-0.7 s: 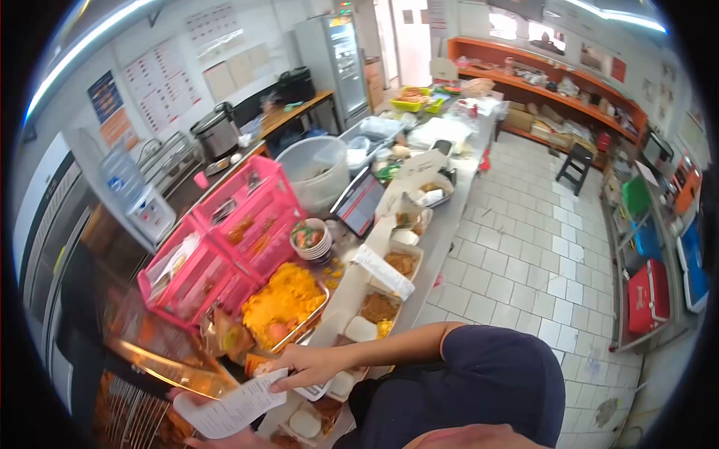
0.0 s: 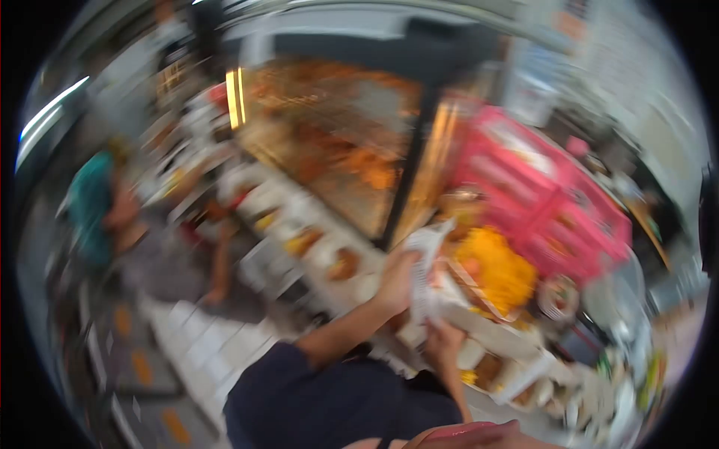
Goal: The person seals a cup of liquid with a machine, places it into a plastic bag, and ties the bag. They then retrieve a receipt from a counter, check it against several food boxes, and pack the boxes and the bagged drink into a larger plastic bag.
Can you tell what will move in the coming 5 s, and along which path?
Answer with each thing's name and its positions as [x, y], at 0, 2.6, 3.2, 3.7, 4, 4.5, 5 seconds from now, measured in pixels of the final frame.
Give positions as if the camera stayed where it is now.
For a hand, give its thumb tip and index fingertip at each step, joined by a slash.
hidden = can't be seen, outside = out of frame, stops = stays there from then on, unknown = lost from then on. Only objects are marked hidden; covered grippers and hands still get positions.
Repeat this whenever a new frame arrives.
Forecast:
long white receipt with dark header: [425, 275] outside hidden hidden hidden hidden hidden
left hand: [419, 251]/[430, 240] [561, 390]/[579, 367] unknown
right hand: [428, 320]/[425, 319] outside unknown

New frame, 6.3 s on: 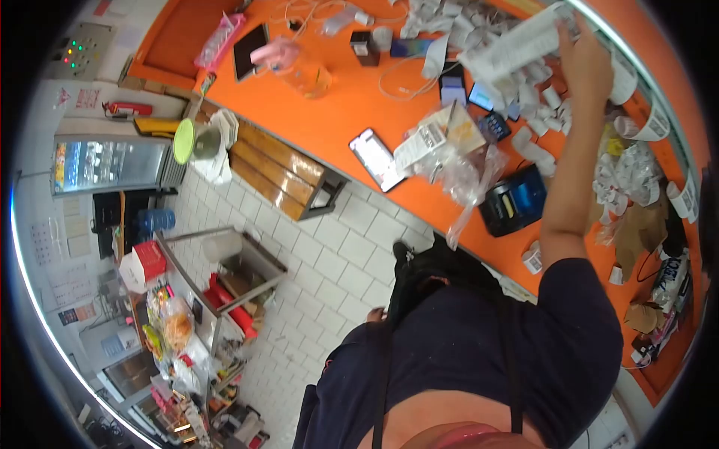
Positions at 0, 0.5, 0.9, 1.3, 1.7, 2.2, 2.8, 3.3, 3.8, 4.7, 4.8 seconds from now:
rectangular steel container: [187, 391] [187, 391] [187, 391] [187, 391] [187, 391] [187, 391] [187, 391] [187, 391] [188, 387] [178, 376] [178, 376]
crumpled clear plastic bag: [193, 371] [193, 371] [193, 371] [193, 371] [193, 371] [193, 371] [177, 343] hidden hidden hidden hidden
left hand: [384, 307]/[386, 303] [361, 308]/[361, 301] unknown

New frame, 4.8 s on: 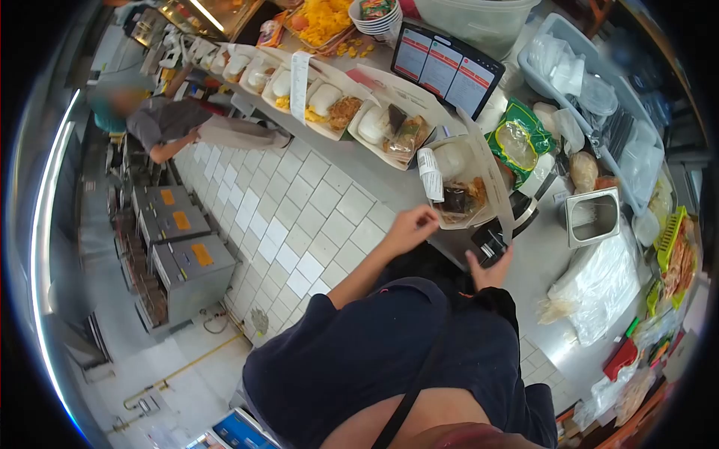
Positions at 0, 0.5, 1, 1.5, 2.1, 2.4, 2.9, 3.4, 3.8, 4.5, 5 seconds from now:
curled white order receipt: [430, 175] [443, 189] [413, 216] [387, 240] [435, 206] [444, 192] [443, 246] [482, 253] [447, 270] [456, 231] [432, 229]
orange and blue Mang Katsu food box: [461, 182] [461, 182] [458, 194] [452, 209] [456, 172] [469, 157] [477, 177] stops
black tape dispenser: [502, 230] [495, 202] [495, 202] [495, 202] [495, 202] [519, 228] [555, 260] stops
purple pen: hidden hidden [414, 95] [414, 95] [492, 209] [516, 259] [551, 309] [497, 287] [472, 289] [483, 262] [464, 250]
left hand: [440, 233]/[439, 221] [422, 168]/[427, 158] [404, 208]/[405, 207] [408, 223]/[411, 218] [422, 195]/[423, 194] [432, 182]/[441, 177] [429, 246]/[442, 233] [474, 230]/[491, 234] [459, 250]/[472, 244] [454, 232]/[456, 225] [424, 207]/[402, 189]
right hand: [473, 251]/[510, 237] [509, 258]/[543, 264] [480, 241]/[484, 238] [468, 122]/[468, 122] [558, 152]/[561, 149] [494, 244]/[528, 254] [540, 280]/[560, 301] [461, 284]/[479, 289] [441, 287]/[458, 294] [452, 260]/[472, 267] [441, 264]/[458, 268]

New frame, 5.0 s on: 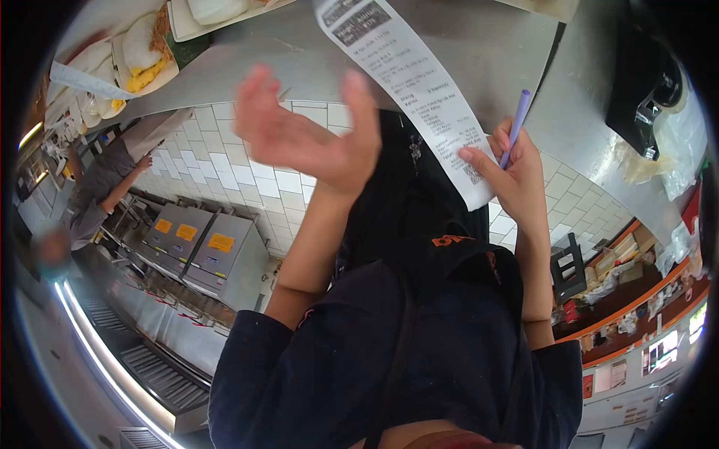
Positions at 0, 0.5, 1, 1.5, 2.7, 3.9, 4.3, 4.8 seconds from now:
curled white order receipt: [413, 92] [442, 71] [440, 66] [398, 63] hidden hidden hidden hidden
orange and blue Mang Katsu food box: outside outside outside outside outside [668, 169] hidden [685, 232]
black tape dispenser: [643, 95] [643, 95] [643, 95] [643, 95] [672, 153] hidden hidden hidden
purple pen: [515, 129] [463, 88] [462, 102] [495, 119] hidden hidden hidden hidden
left hand: [359, 73]/[262, 80] [416, 102]/[375, 45] [403, 102]/[355, 40] [452, 143]/[451, 65] [605, 159]/[622, 118] [627, 142]/[610, 129] unknown
right hand: [467, 151]/[503, 149] [448, 70]/[440, 67] [431, 71]/[429, 68] [471, 129]/[478, 116] [638, 142]/[657, 157] [651, 180]/[646, 183] unknown

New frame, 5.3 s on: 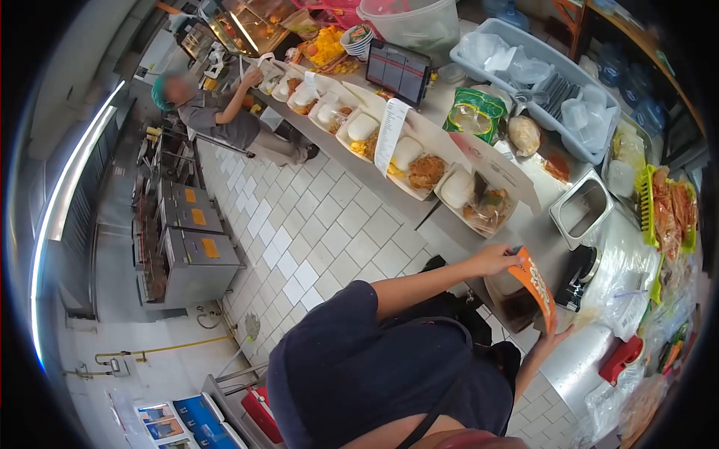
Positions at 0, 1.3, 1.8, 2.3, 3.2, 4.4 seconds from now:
orange and blue Mang Katsu food box: [526, 292] [530, 298] [539, 313] [539, 313] [539, 313] [528, 316]
left hand: [520, 260]/[508, 259] [507, 300]/[522, 294] [554, 355]/[560, 351] [570, 317]/[571, 318] [560, 292]/[563, 286] [533, 287]/[540, 259]
right hand: [559, 315]/[569, 319] [516, 321]/[529, 304] [585, 303]/[593, 295] [544, 361]/[543, 359] [529, 381]/[532, 373] [520, 345]/[528, 339]

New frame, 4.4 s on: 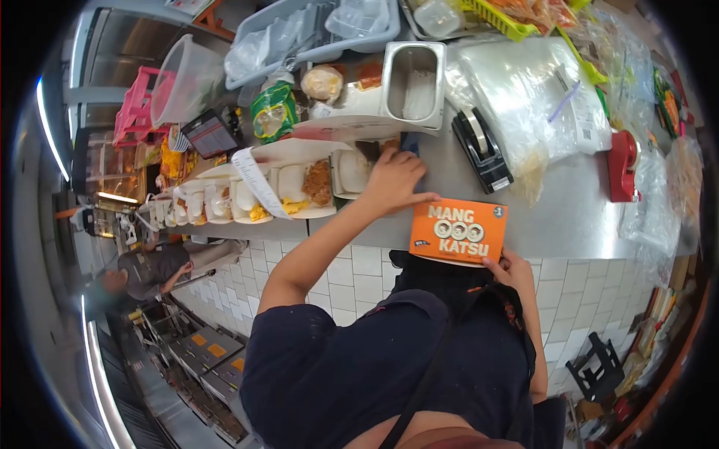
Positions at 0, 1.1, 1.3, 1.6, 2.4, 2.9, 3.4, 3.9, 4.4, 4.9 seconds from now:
orange and blue Mang Katsu food box: [458, 231] [381, 214] [381, 214] [381, 214] [391, 209] [396, 213] [397, 219] [418, 277] [426, 261] [422, 262]
left hand: [436, 201]/[421, 170] [429, 269]/[432, 265] [450, 224]/[478, 237] [429, 220]/[455, 220] [393, 231]/[391, 215] [402, 243]/[397, 220] [406, 244]/[400, 226] [408, 285]/[401, 269] [411, 298]/[394, 279] [420, 297]/[412, 285]
right hand: [486, 260]/[495, 244] [444, 228]/[454, 216] [464, 246]/[462, 231] [464, 254]/[466, 235] [421, 262]/[417, 257] [426, 264]/[415, 237] [426, 260]/[418, 240] [430, 274]/[458, 262] [462, 286]/[471, 273] [479, 272]/[486, 258]

